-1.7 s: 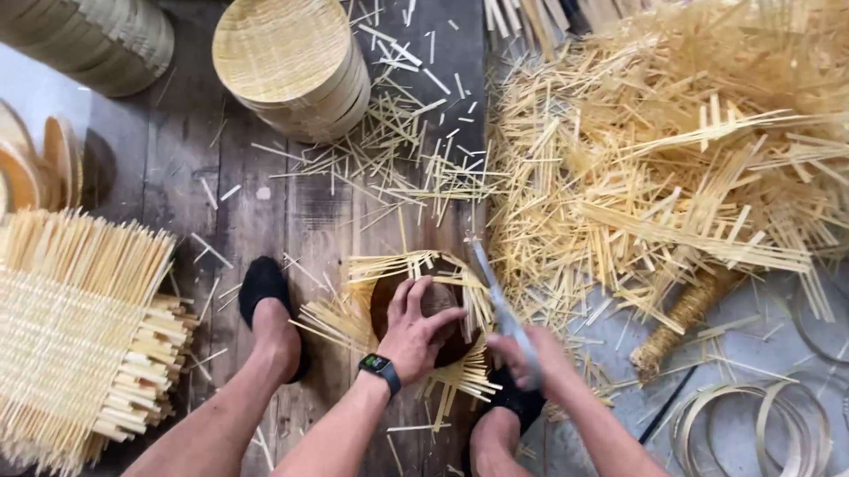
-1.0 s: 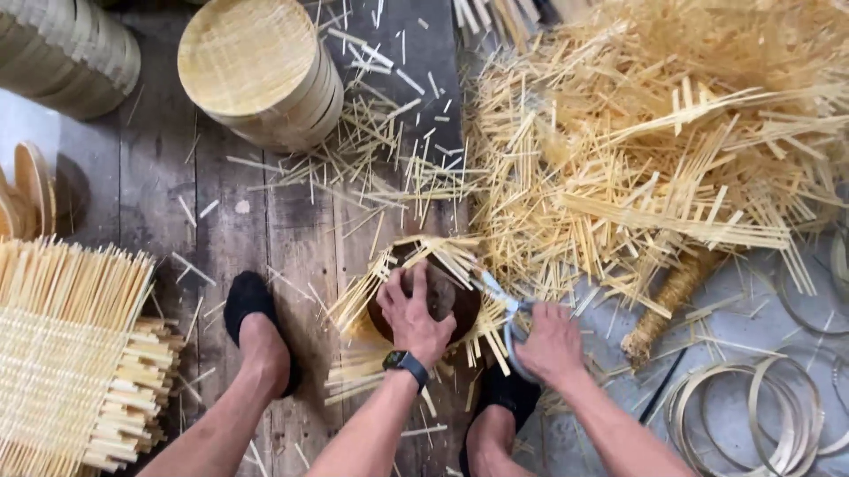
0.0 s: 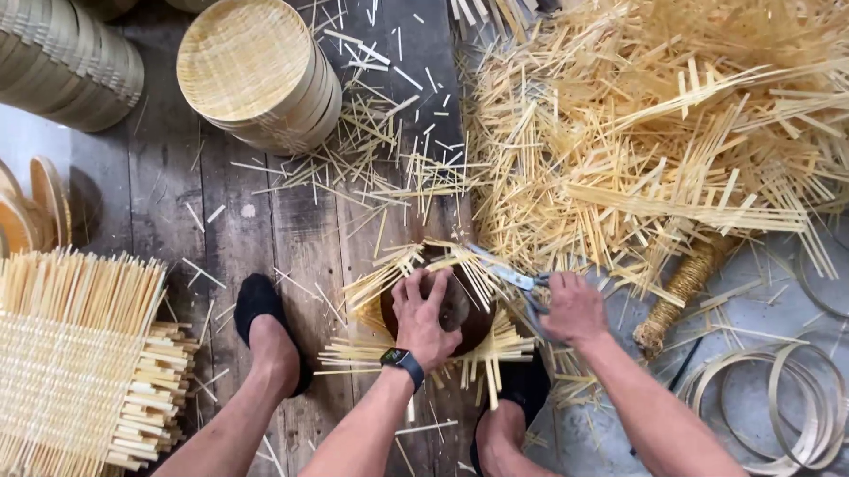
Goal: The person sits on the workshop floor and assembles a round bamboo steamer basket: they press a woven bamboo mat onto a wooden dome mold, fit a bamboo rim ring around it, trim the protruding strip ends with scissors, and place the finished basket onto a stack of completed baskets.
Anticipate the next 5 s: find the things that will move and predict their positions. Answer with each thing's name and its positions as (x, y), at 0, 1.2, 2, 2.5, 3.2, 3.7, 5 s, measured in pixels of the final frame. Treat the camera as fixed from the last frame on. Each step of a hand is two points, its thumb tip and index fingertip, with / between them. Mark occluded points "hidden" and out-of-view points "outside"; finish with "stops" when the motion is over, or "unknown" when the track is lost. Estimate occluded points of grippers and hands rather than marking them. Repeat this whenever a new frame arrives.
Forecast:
large metal scissors: (527, 284) (512, 279) (509, 282) (507, 292) (503, 293) (504, 285) (490, 272)
fringe of bamboo strip ends: hidden hidden (547, 310) (528, 303) (533, 304) (530, 290) (516, 287)
left hand: (454, 333)/(448, 269) (453, 335)/(426, 269) (457, 340)/(427, 282) (450, 347)/(443, 287) (455, 354)/(450, 290) (466, 338)/(424, 280) (446, 343)/(443, 279)
right hand: (537, 298)/(550, 288) (533, 290)/(543, 285) (522, 302)/(539, 289) (536, 296)/(534, 270) (531, 317)/(539, 287) (538, 288)/(527, 288) (538, 301)/(528, 284)

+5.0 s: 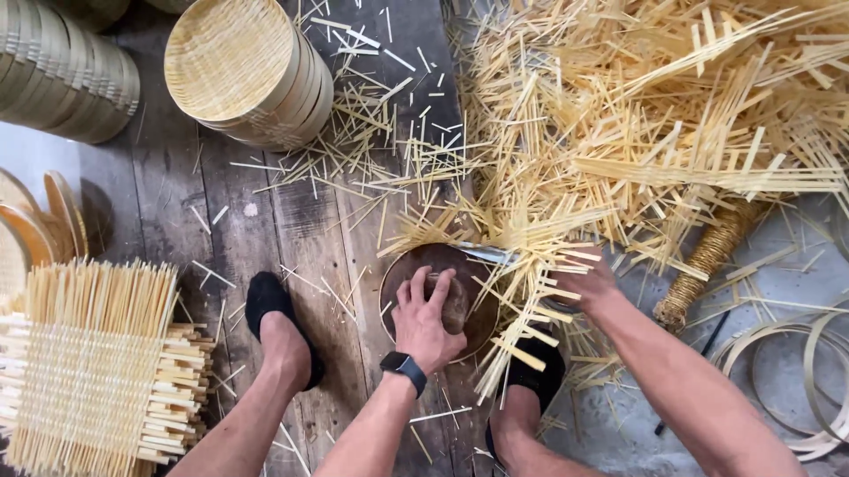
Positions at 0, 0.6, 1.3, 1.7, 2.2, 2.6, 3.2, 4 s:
large metal scissors: (501, 257) (495, 261) (552, 264) (593, 266) (567, 250) (596, 247) stops
round dark wooden mold with knob: (438, 299) (444, 301) (439, 305) (444, 305) (447, 312) (446, 324) (446, 324) (450, 296)
round shallow woven bamboo basket: (438, 301) (444, 303) (440, 306) (445, 306) (449, 311) (447, 324) (445, 321) (450, 299)
fringe of bamboo strip ends: (531, 272) (525, 269) (531, 269) (603, 197) hidden hidden hidden hidden
left hand: (456, 333)/(450, 268) (457, 338)/(461, 275) (447, 347)/(469, 295) (462, 345)/(471, 289) (470, 342)/(478, 286) (466, 258)/(449, 258) (402, 267)/(397, 271) (417, 334)/(422, 330)
right hand: (553, 284)/(543, 267) (537, 297)/(541, 270) (559, 249)/(559, 255) (583, 275)/(599, 262) (567, 273)/(587, 267) (498, 313)/(507, 303) (498, 318)/(511, 310) (492, 327)/(490, 332)

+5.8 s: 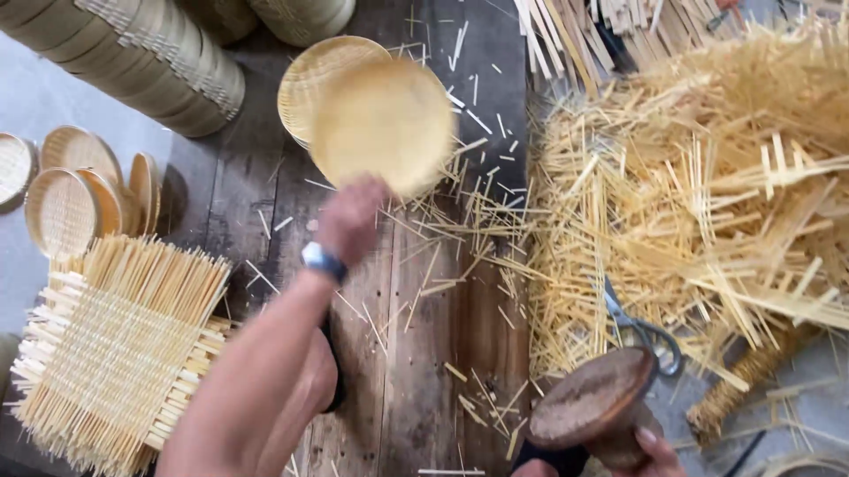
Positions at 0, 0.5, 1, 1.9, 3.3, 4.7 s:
round dark wooden mold with knob: hidden hidden (502, 371) (499, 331) hidden hidden
round shallow woven bamboo basket: (381, 129) (340, 85) (346, 82) stops
square woven bamboo mat: (122, 355) (122, 355) (122, 355) (106, 363) (465, 352) (480, 318)
left hand: (369, 208)/(387, 193) (338, 149)/(353, 138) (459, 322)/(459, 329) (199, 341)/(213, 330) (431, 366)/(407, 330) (453, 399)/(472, 341)

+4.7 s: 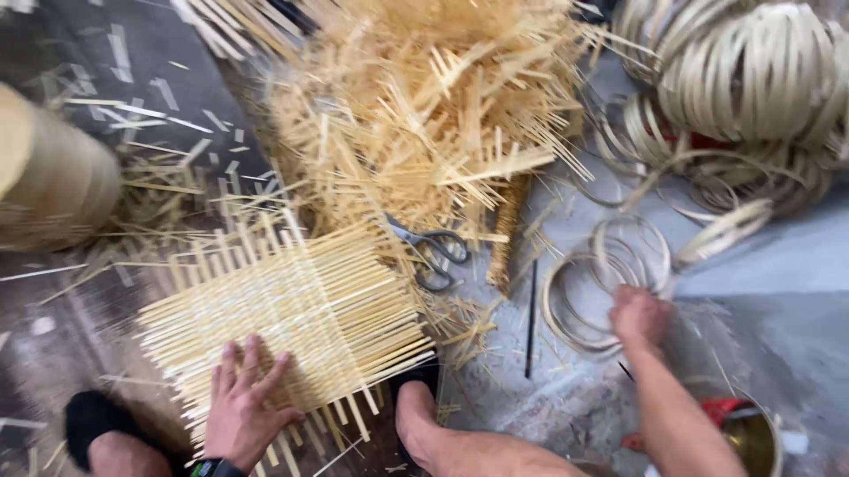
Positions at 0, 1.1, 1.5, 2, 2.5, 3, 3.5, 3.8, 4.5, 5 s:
thin bamboo rim ring: (631, 258) outside outside (136, 459) (206, 430) (234, 379) (257, 368) (251, 362) (282, 343) (277, 345)
left hand: (302, 410)/(289, 349) (224, 398)/(250, 370) (191, 330)/(260, 389) (151, 348)/(188, 367) (195, 336)/(208, 364) (189, 347)/(196, 348) (230, 366)/(220, 358) (227, 369)/(217, 361) (243, 358)/(234, 351) (233, 355)/(227, 354)
right hand: (618, 293)/(623, 298) (258, 357)/(249, 343) (255, 392)/(220, 394) (371, 245)/(350, 278) (371, 266)/(371, 305) (352, 292)/(354, 281) (345, 304)/(345, 288) (337, 301)/(336, 286) (345, 286)/(350, 278) (348, 290)/(353, 279)

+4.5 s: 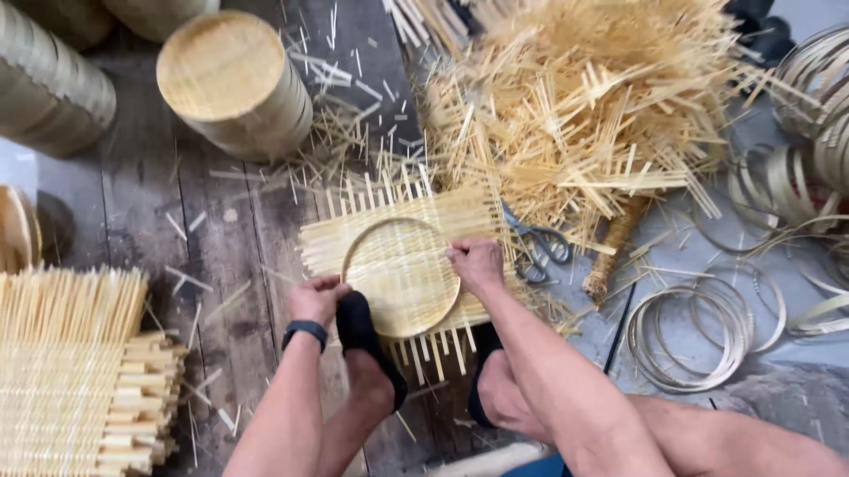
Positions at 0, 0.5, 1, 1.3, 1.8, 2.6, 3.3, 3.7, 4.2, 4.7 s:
large metal scissors: (528, 238) (528, 238) (528, 238) (528, 238) (528, 238) (528, 238) (528, 238) (529, 246) (531, 280) (520, 230)
round dark wooden mold with knob: hidden hidden hidden hidden hidden hidden (411, 257) (416, 264) (413, 278) (412, 278)
square woven bamboo mat: (402, 269) (402, 269) (400, 255) (411, 264) (404, 283) (402, 279) (423, 257) (422, 261) (420, 282) (412, 286)
left hand: (346, 289)/(340, 281) (341, 282)/(336, 281) (357, 250)/(348, 238) (385, 225)/(387, 220) (386, 225)/(388, 234) (397, 243)/(385, 237) (378, 295)/(384, 287) (442, 299)/(405, 243) (407, 314)/(416, 254) (420, 314)/(424, 265)
right hand: (448, 254)/(453, 249) (449, 258)/(454, 252) (394, 311)/(393, 262) (387, 329)/(375, 296) (402, 229)/(400, 228) (470, 199)/(465, 197) (555, 285)/(555, 282) (544, 282)/(551, 260) (544, 293)/(549, 294) (511, 264)/(521, 272)

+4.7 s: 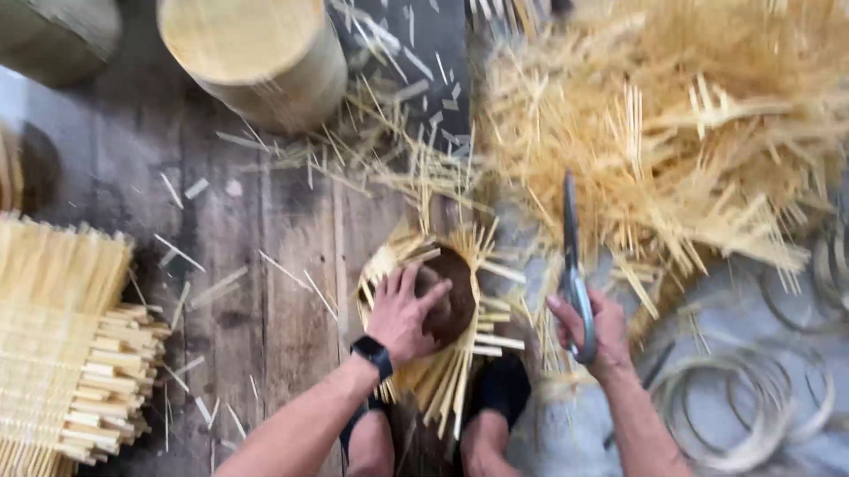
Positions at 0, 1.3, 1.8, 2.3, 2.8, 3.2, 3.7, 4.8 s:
large metal scissors: (573, 281) (516, 301) (513, 284) (516, 291) (519, 291) (526, 298) (521, 291) (505, 275)
round dark wooden mold with knob: (427, 294) (432, 290) (438, 311) (438, 311) (436, 308) (432, 304) stops
square woven bamboo mat: (424, 307) (434, 303) (437, 321) (427, 316) (426, 309) (428, 301) stops
left hand: (428, 337)/(444, 283) (452, 333)/(434, 263) (440, 342)/(458, 281) (448, 354)/(476, 299) (441, 342)/(439, 271) (435, 343)/(460, 282) (443, 342)/(455, 285) (436, 341)/(455, 279)
right hand: (547, 306)/(557, 314) (516, 327)/(539, 315) (526, 308)/(539, 295) (535, 307)/(542, 297) (533, 304)/(543, 295) (539, 304)/(543, 292) (531, 303)/(537, 294) (516, 298)/(532, 275)

